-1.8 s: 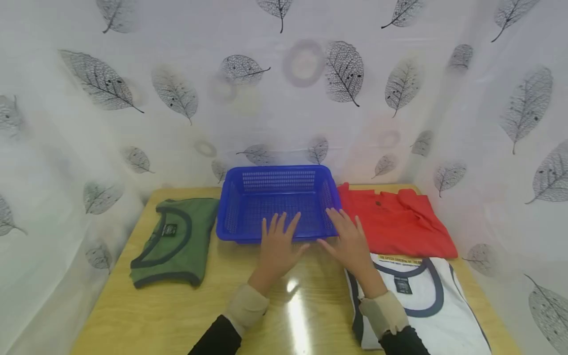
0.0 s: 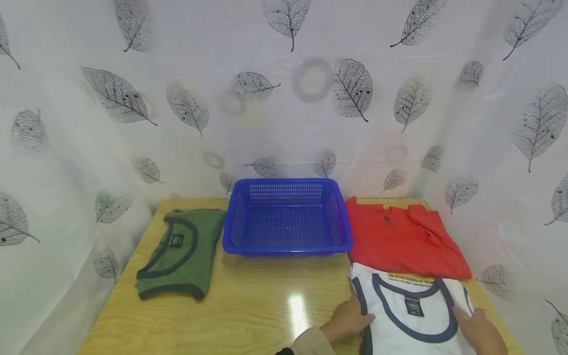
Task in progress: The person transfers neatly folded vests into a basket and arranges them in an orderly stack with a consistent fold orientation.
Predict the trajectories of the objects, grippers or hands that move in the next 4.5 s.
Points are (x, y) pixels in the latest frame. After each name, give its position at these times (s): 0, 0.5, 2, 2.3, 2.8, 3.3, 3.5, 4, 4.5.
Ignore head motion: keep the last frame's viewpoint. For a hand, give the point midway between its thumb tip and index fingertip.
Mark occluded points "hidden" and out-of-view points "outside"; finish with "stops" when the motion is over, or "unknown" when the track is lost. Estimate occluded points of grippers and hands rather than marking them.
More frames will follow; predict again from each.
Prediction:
white vest with dark trim: (415, 316) (416, 316) (424, 314) (429, 304) (415, 271) (372, 238) (354, 229) (314, 213) (289, 206)
left hand: (368, 307) (372, 316) (380, 301) (381, 288) (362, 251) (324, 219) (308, 212) (271, 198) (250, 194)
right hand: (472, 319) (468, 318) (466, 314) (479, 301) (469, 257) (417, 222) (396, 211) (356, 196) (328, 190)

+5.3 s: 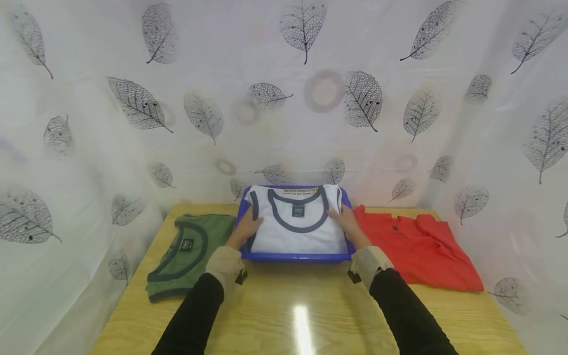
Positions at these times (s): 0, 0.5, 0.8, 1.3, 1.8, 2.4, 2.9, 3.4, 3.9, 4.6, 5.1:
left hand: (257, 211) (257, 214) (258, 215) (258, 220) (258, 223) (263, 219) (269, 233) (271, 233) (285, 222) (359, 268) (371, 284)
right hand: (331, 210) (329, 213) (328, 215) (328, 216) (328, 220) (329, 218) (324, 219) (323, 220) (320, 214) (386, 221) (453, 251)

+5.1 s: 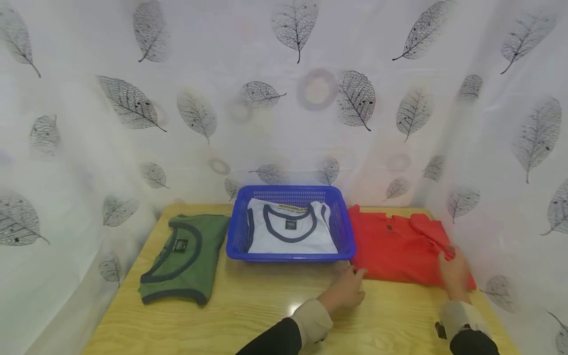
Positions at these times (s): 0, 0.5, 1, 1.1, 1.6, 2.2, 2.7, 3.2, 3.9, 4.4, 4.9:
red folded shirt: (408, 248) (405, 248) (403, 252) (403, 255) (405, 266) (406, 271) (406, 270) (406, 271) (408, 272) (416, 272) (424, 264)
left hand: (365, 283) (365, 280) (362, 286) (362, 289) (366, 307) (349, 274) (356, 267) (359, 264) (363, 260) (379, 257) (384, 247)
right hand: (446, 249) (456, 261) (459, 270) (460, 272) (466, 283) (465, 274) (459, 269) (453, 270) (458, 265) (468, 261) (481, 252)

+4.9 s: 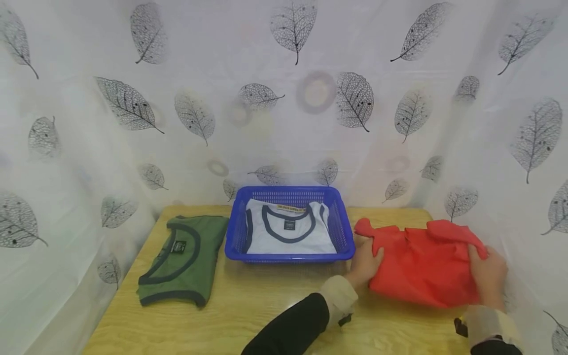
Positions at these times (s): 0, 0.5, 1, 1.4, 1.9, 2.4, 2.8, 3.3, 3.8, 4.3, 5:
red folded shirt: (422, 263) (418, 240) (385, 220) (358, 213) (327, 208) (308, 210) (298, 213) (293, 220) (290, 224) (290, 227) (289, 229)
left hand: (382, 247) (373, 222) (336, 202) (312, 196) (282, 192) (263, 195) (255, 197) (251, 204) (251, 206) (250, 212) (248, 212)
right hand: (477, 252) (477, 229) (440, 201) (410, 192) (378, 185) (354, 188) (343, 192) (336, 199) (329, 203) (328, 207) (329, 214)

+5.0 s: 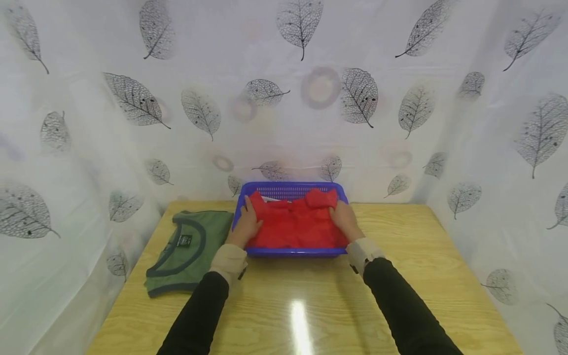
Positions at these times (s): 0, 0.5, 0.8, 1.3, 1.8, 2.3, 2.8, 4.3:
left hand: (253, 208) (268, 218) (266, 222) (266, 225) (268, 221) (247, 225) (222, 248) (207, 275)
right hand: (333, 210) (326, 205) (328, 212) (327, 213) (319, 211) (291, 222) (246, 248) (218, 274)

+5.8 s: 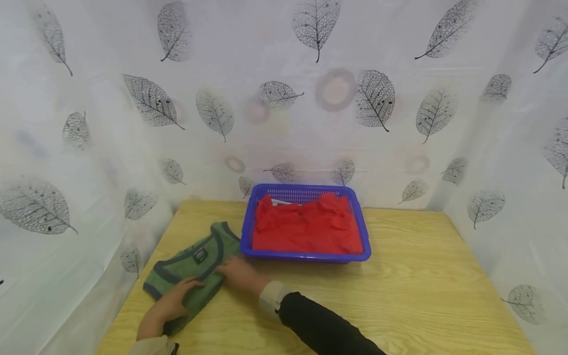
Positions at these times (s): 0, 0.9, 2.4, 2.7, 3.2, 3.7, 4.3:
green vest with dark trim: (193, 273) (192, 279) (187, 277) (180, 270) (185, 252) (215, 229) (249, 212)
left hand: (194, 302) (147, 306) (149, 286) (144, 273) (145, 260) (175, 234) (208, 211)
right hand: (221, 276) (229, 245) (215, 250) (206, 245) (215, 226) (246, 206) (283, 193)

